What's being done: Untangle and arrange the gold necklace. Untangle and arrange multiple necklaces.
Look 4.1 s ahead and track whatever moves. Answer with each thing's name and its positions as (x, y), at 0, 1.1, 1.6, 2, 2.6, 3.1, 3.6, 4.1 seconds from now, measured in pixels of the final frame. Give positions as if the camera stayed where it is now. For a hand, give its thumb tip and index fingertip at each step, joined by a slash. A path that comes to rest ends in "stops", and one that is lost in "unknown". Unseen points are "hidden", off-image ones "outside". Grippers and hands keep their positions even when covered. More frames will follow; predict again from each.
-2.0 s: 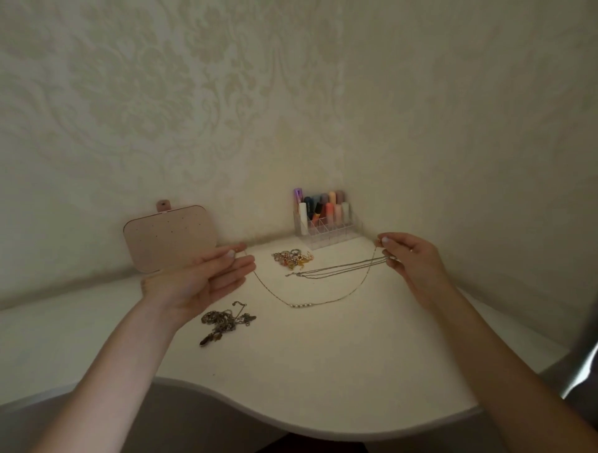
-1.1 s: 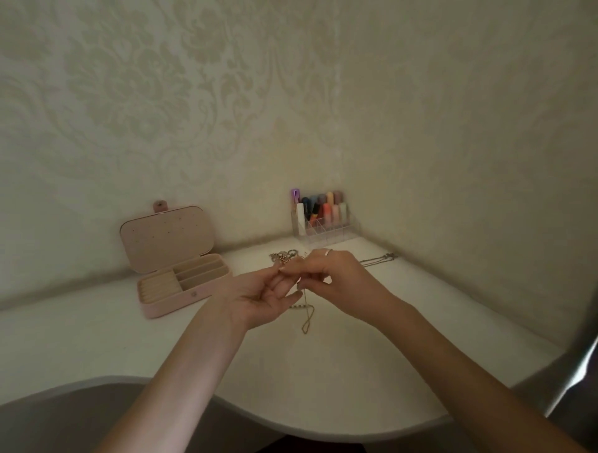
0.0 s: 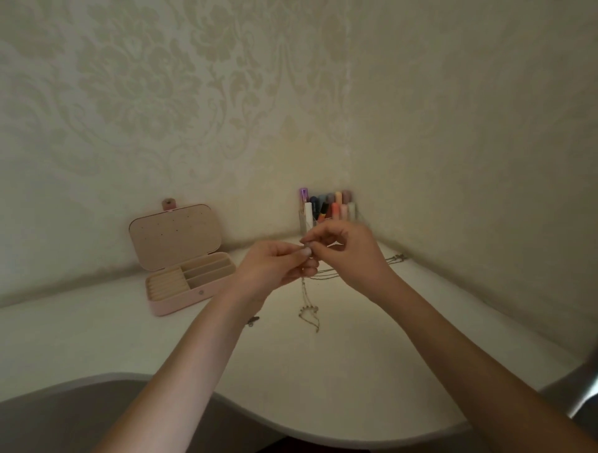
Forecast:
gold beaded necklace: (307, 306) (363, 280) (368, 276) (360, 281) (356, 283) stops
tangled bunch of chains: (252, 321) (252, 321) (252, 321) (252, 321) (213, 329) (195, 315) (209, 322) (200, 327)
left hand: (308, 251)/(316, 257) (320, 287)/(325, 286) (353, 298)/(352, 293) (339, 295)/(332, 293) (224, 317)/(227, 310) (218, 289)/(224, 295) (214, 287)/(220, 287) (215, 292)/(219, 281)
right hand: (308, 243)/(302, 238) (394, 266)/(398, 262) (390, 265)/(403, 258) (387, 268)/(401, 256) (244, 303)/(239, 288) (221, 315)/(227, 304) (242, 287)/(241, 287) (228, 308)/(227, 310)

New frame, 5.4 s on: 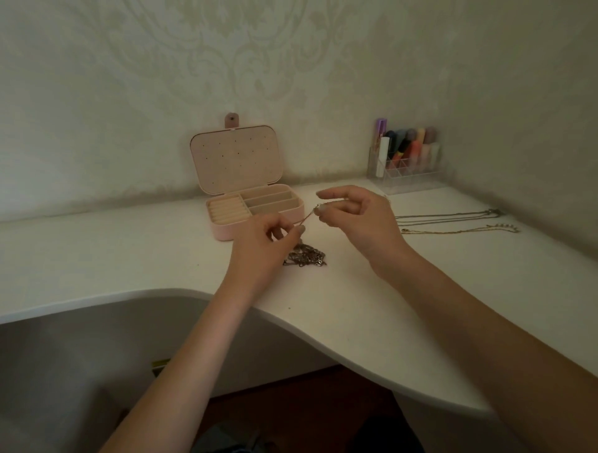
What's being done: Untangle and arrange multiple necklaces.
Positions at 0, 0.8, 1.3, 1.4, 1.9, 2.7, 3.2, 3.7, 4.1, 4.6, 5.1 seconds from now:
tangled bunch of chains: (303, 254) (291, 255) (311, 256) (310, 258) (313, 262) (283, 245) (282, 249) (298, 259) (298, 259) (323, 256) (250, 252)
thin necklace with small charm: (310, 214) (342, 201) (331, 204) (331, 202) (326, 207) (333, 226) (334, 225) (329, 236) (348, 220) (387, 212) (384, 231)
left hand: (301, 225)/(297, 239) (298, 231)/(289, 225) (325, 222)/(331, 220) (319, 220)/(325, 220) (328, 222)/(328, 201) (270, 217)/(221, 181) (259, 218)/(240, 180) (274, 215)/(230, 180) (301, 212)/(307, 217) (333, 260)/(337, 232) (296, 235)/(304, 237)
right hand: (318, 210)/(319, 197) (353, 179)/(352, 178) (339, 179)/(335, 180) (342, 176)/(338, 178) (324, 181)/(319, 183) (375, 173)/(370, 173) (392, 176)/(384, 172) (347, 223)/(341, 227) (366, 167)/(359, 167) (464, 154)/(455, 152) (435, 158)/(428, 157)

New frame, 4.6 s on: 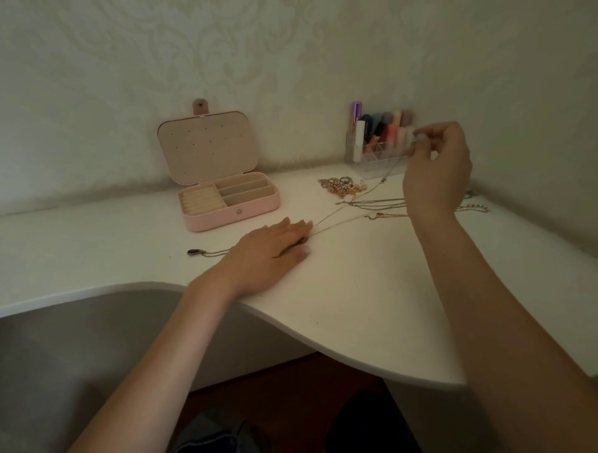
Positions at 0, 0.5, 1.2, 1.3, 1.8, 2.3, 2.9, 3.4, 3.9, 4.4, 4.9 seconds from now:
tangled bunch of chains: (297, 243) (223, 242) (223, 242) (223, 242) (223, 242) (223, 242) (223, 242) (223, 242) (223, 242) (223, 242) (226, 238)
thin necklace with small charm: (360, 196) (355, 215) (350, 210) (340, 219) (338, 232) (376, 208) (363, 218) (413, 203) (428, 229) (422, 230) (427, 229)
left hand: (307, 247)/(311, 218) (269, 223)/(277, 225) (258, 196)/(262, 206) (251, 193)/(258, 203) (278, 205)/(282, 216) (262, 230)/(267, 229) (371, 190)/(371, 179) (360, 213)/(367, 212) (367, 231)/(383, 220) (403, 246)/(389, 205) (236, 242)/(221, 239)
right hand: (431, 135)/(423, 134) (404, 140)/(396, 139) (372, 167)/(365, 168) (346, 206)/(340, 209) (355, 207)/(348, 212) (419, 137)/(404, 140) (365, 154)/(356, 148) (480, 182)/(472, 171) (514, 211)/(506, 205) (470, 208)/(492, 200) (297, 208)/(287, 208)

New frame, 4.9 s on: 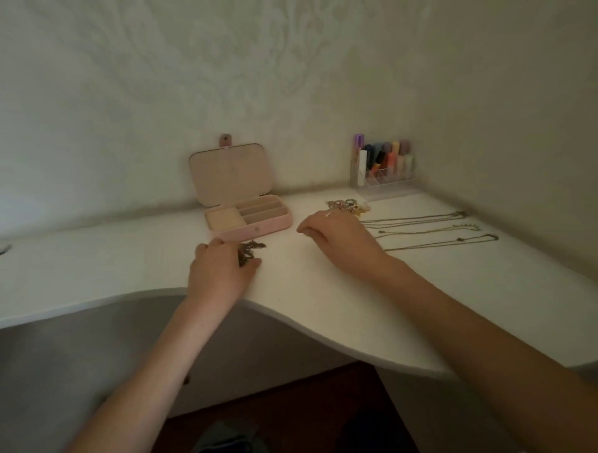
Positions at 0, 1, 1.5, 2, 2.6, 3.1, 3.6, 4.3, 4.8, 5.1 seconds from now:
tangled bunch of chains: (247, 251) (237, 237) (226, 243) (244, 248) (247, 250) (249, 252) (232, 253) (234, 232) (239, 243) (223, 234)
thin necklace with dark pendant: hidden hidden (260, 232) (272, 231) (270, 224) (275, 223) (295, 234) (295, 229) (318, 235) (268, 253)
left hand: (254, 255)/(241, 253) (222, 220)/(230, 223) (204, 224)/(212, 225) (226, 232)/(231, 234) (245, 227)/(245, 234) (241, 237)/(235, 242) (223, 226)/(215, 230) (225, 225)/(243, 226) (229, 223)/(242, 231) (208, 227)/(220, 237)
right hand: (308, 226)/(299, 226) (229, 255)/(242, 247) (261, 215)/(263, 215) (290, 216)/(280, 217) (288, 201)/(284, 206) (307, 194)/(298, 200) (328, 187)/(321, 195) (319, 202)/(310, 208) (242, 255)/(252, 256) (260, 245)/(266, 248)

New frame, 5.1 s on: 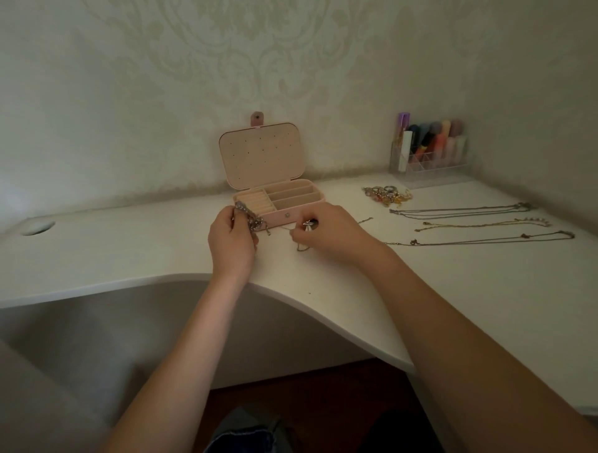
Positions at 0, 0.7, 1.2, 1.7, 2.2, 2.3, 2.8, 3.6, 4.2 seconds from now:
tangled bunch of chains: (252, 219) (268, 215) (279, 216) (279, 222) (282, 230) (281, 231) (286, 227) (258, 235) (250, 239)
thin necklace with dark pendant: (299, 241) (295, 247) (294, 244) (296, 245) (296, 243) (296, 244) (296, 244) (304, 238) (332, 227)
left hand: (237, 211)/(249, 222) (257, 205)/(275, 221) (278, 214)/(280, 218) (269, 206)/(279, 214) (286, 214)/(289, 222) (285, 213)/(287, 220) (286, 218)/(287, 223) (250, 206)/(256, 224) (231, 196)/(246, 219)
right hand: (291, 233)/(297, 236) (282, 209)/(295, 228) (281, 216)/(284, 214) (291, 204)/(292, 201) (303, 196)/(304, 196) (303, 199)/(303, 202) (293, 212)/(290, 222) (303, 188)/(305, 190) (323, 196)/(322, 212)

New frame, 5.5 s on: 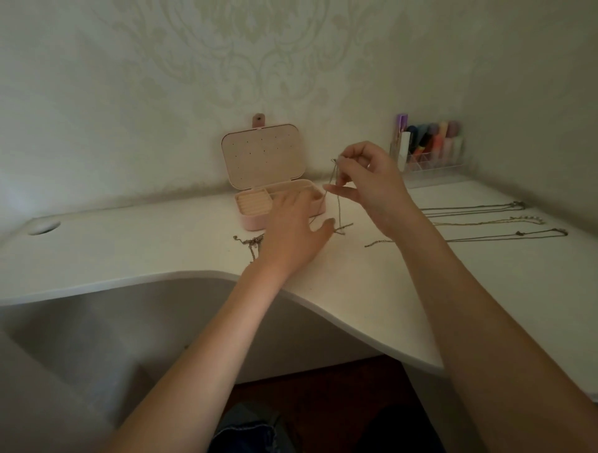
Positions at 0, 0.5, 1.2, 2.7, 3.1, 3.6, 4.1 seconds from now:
thin necklace with dark pendant: (337, 198) (361, 184) (389, 215) (361, 185) (376, 202) (418, 216) (478, 254)
left hand: (332, 216)/(322, 199) (298, 220)/(308, 222) (268, 220)/(263, 225) (319, 226)/(320, 220) (330, 239)/(332, 234) (357, 251)/(354, 248) (394, 254)/(402, 254)
right hand: (337, 162)/(340, 161) (431, 136)/(436, 134) (471, 142)/(478, 140) (419, 142)/(419, 139) (447, 153)/(444, 146) (494, 179)/(493, 168) (563, 219)/(560, 212)

